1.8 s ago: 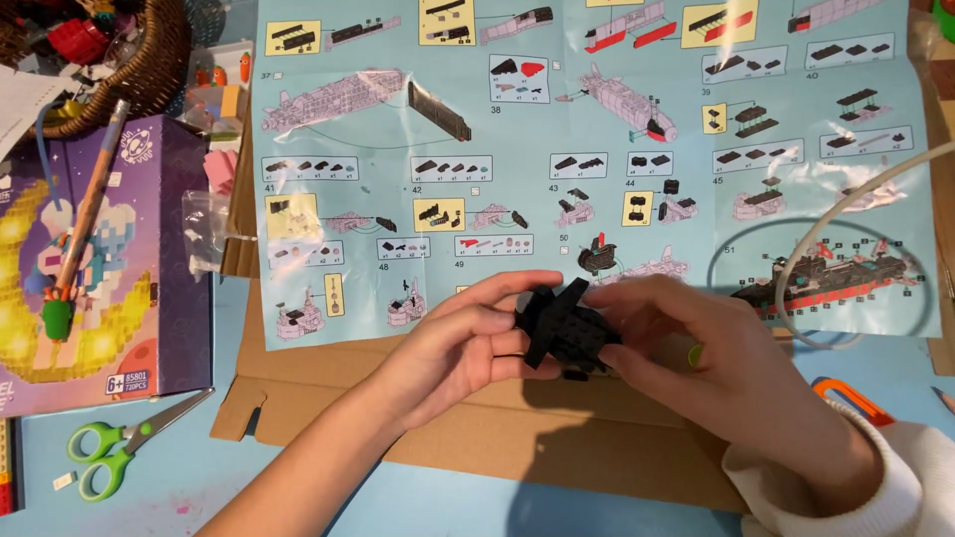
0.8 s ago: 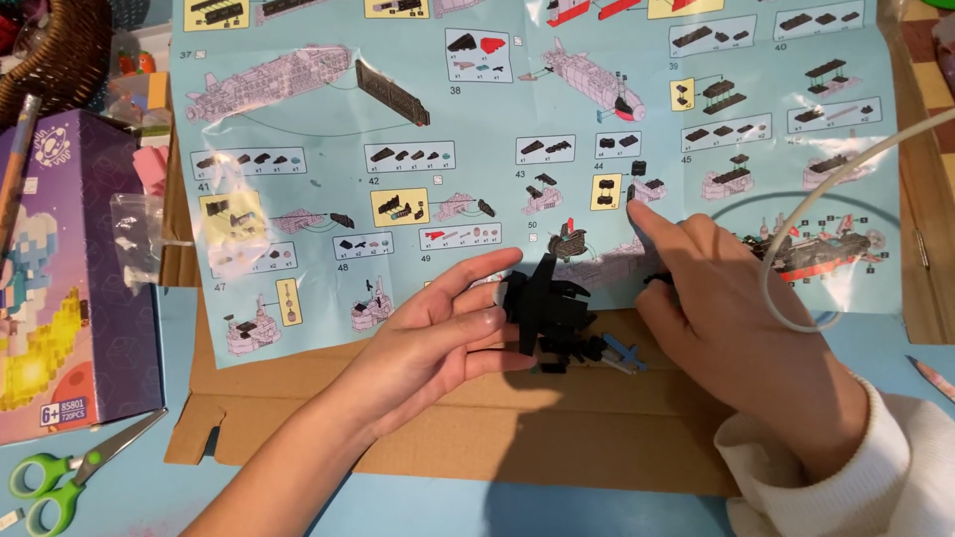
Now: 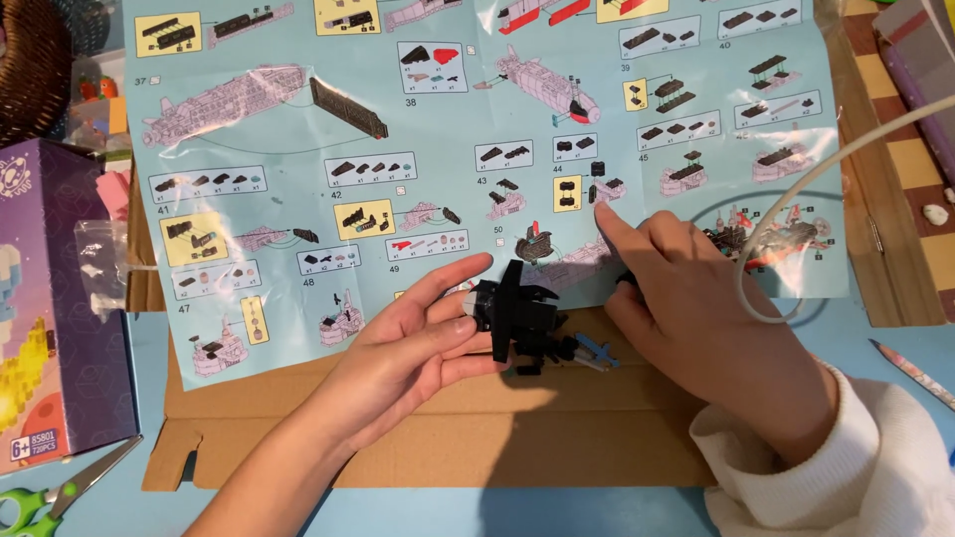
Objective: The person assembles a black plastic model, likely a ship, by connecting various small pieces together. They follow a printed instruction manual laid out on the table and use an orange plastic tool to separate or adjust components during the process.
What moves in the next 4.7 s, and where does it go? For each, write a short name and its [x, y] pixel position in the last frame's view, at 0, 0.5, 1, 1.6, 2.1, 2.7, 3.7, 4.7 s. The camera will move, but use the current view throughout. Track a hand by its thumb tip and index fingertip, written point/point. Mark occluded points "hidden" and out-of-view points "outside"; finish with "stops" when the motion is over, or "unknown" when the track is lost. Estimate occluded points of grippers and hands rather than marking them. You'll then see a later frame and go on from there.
black brick model assembly: [516, 312] [514, 310] [514, 309] [514, 309] [515, 310] [514, 310] [522, 306] [508, 289]
right hand: [624, 290]/[600, 212] [623, 293]/[604, 210] [624, 289]/[617, 204] [621, 290]/[617, 202] [621, 292]/[617, 201] [622, 292]/[617, 202] [586, 315]/[571, 298] [641, 282]/[616, 203]

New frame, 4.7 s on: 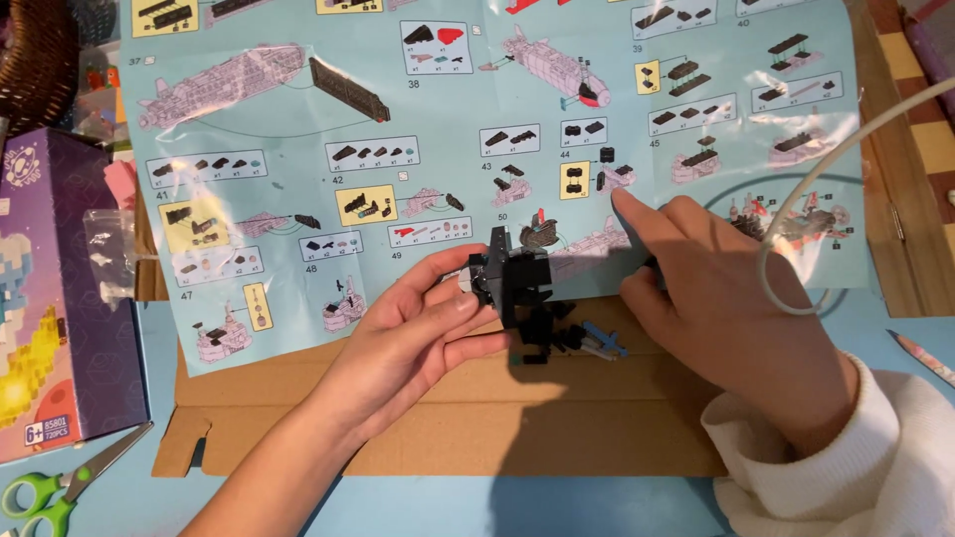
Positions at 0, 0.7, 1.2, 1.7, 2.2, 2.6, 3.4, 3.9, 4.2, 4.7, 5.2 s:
right hand: [646, 273]/[621, 192] [616, 280]/[604, 190] [702, 267]/[690, 179] [663, 272]/[662, 175] [664, 276]/[665, 180] [682, 274]/[680, 180] [678, 286]/[677, 187] [681, 287]/[674, 193] [688, 288]/[647, 234] [671, 298]/[627, 283] [680, 297]/[635, 274]

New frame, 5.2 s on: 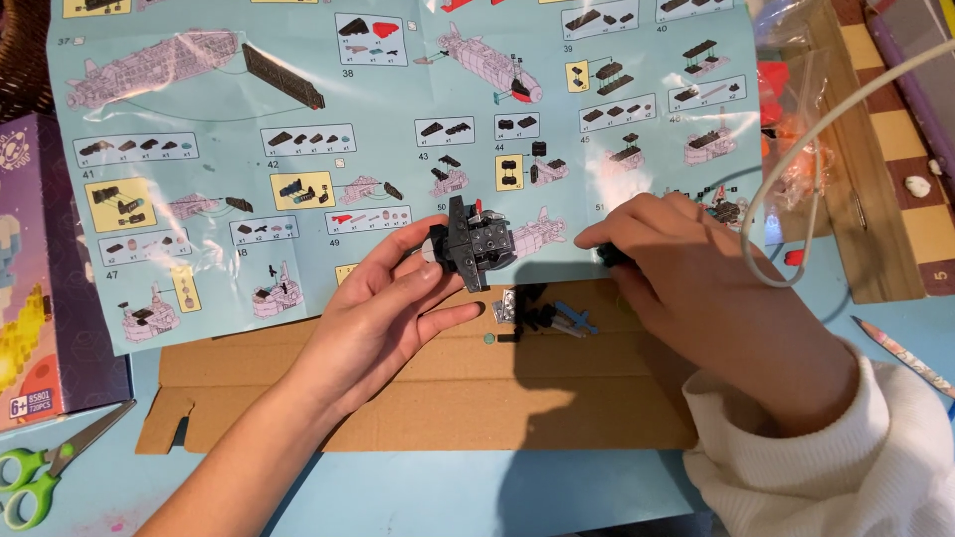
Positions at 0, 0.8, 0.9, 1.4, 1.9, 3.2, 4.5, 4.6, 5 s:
small black piece with grey mast: [551, 319] [551, 319] [551, 319] [551, 319] [551, 319] [561, 299] [565, 263] [563, 261] [576, 223]
right hand: [630, 271]/[589, 251] [645, 238]/[645, 269] [623, 257]/[629, 271] [537, 323]/[514, 297] [597, 271]/[575, 265] [576, 292]/[563, 281] [571, 262]/[551, 242] [574, 256]/[534, 233] [590, 226]/[554, 202]

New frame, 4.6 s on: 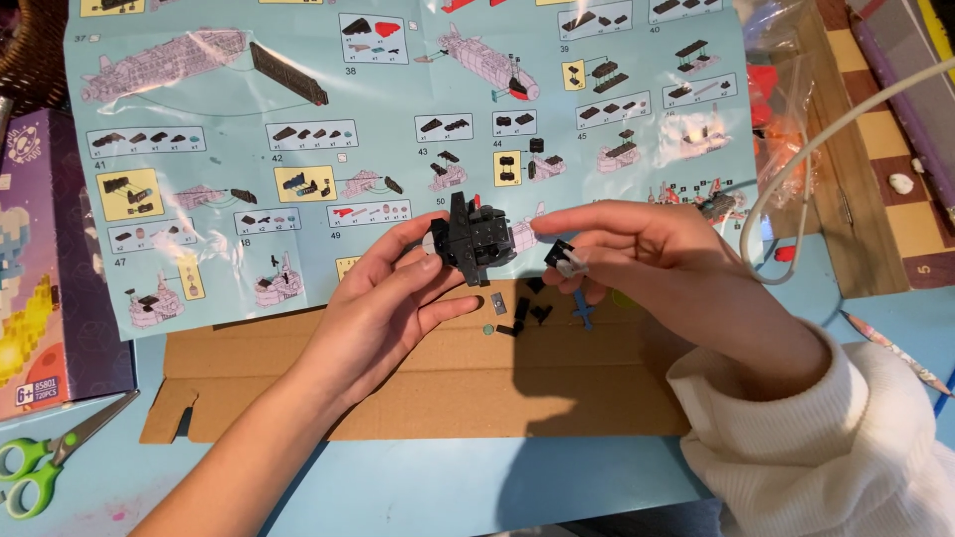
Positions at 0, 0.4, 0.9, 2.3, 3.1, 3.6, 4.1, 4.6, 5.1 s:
small black piece with grey mast: [566, 260] [576, 223] [579, 200] [579, 211] [538, 255] stops
right hand: [576, 254]/[536, 232] [592, 225]/[556, 202] [594, 221]/[578, 181] [572, 230]/[562, 177] [547, 274]/[523, 239] stops

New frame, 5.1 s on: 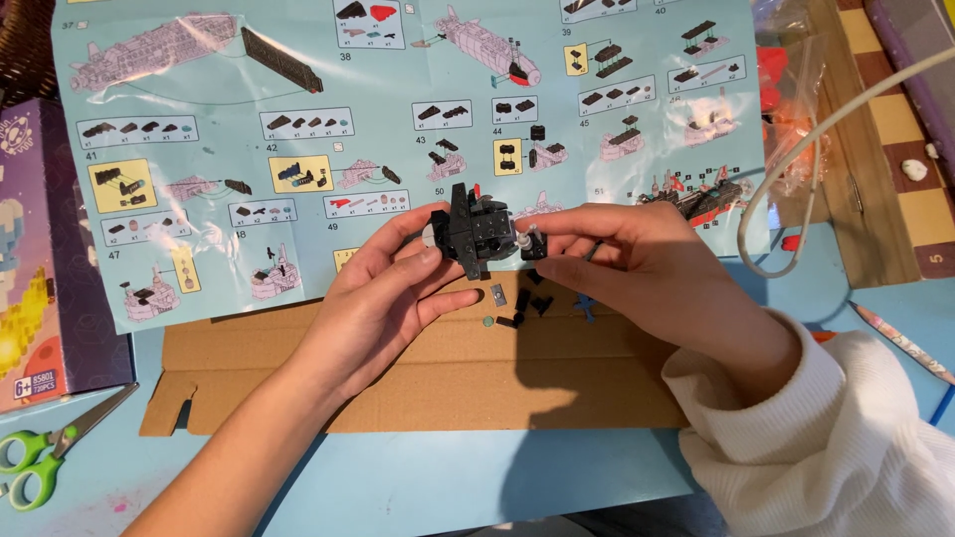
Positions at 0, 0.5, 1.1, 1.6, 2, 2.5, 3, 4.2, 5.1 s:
small black piece with grey mast: [531, 243] [531, 245] [531, 246] [532, 247] [532, 247] [530, 275] [531, 368] [533, 358] [533, 354]
right hand: [545, 265]/[518, 230] [545, 264]/[518, 230] [546, 267]/[518, 231] [547, 268]/[518, 232] [546, 269]/[518, 234] [544, 297]/[517, 266] [548, 378]/[514, 361] [546, 372]/[514, 358] [560, 351]/[523, 349]

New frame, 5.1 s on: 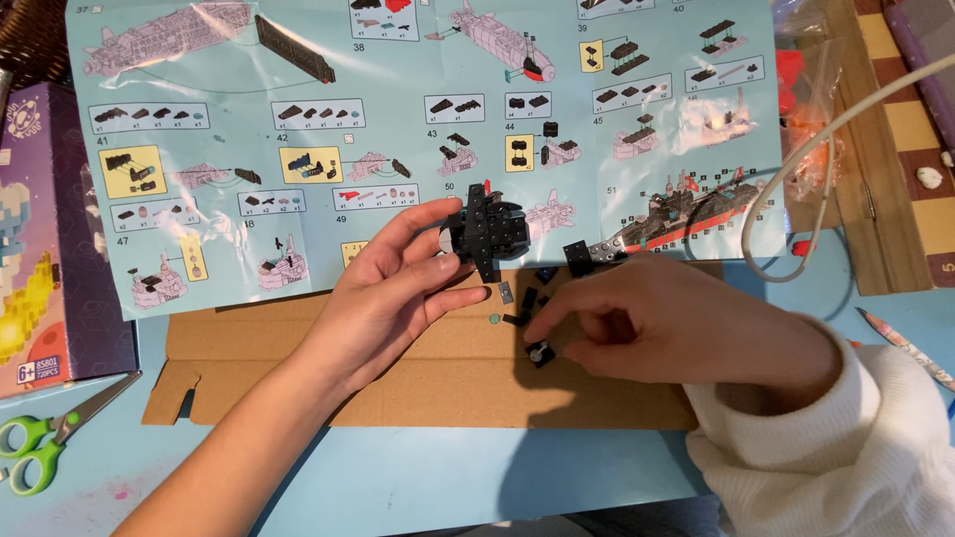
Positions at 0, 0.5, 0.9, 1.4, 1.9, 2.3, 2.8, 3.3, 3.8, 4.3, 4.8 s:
flat black rectangular plate: [579, 258] [579, 258] [587, 257] [588, 258] [583, 264] [547, 237] [499, 223] [496, 225] [496, 221] [496, 222] [490, 226]
right hand: [568, 349]/[531, 346] [602, 259]/[568, 230] [594, 261]/[586, 254] [589, 275]/[578, 251] [591, 271]/[583, 264] [556, 242]/[562, 221] [508, 235]/[510, 215] [503, 229]/[514, 180] [505, 229]/[502, 192] [503, 233]/[495, 195] [498, 238]/[489, 230]

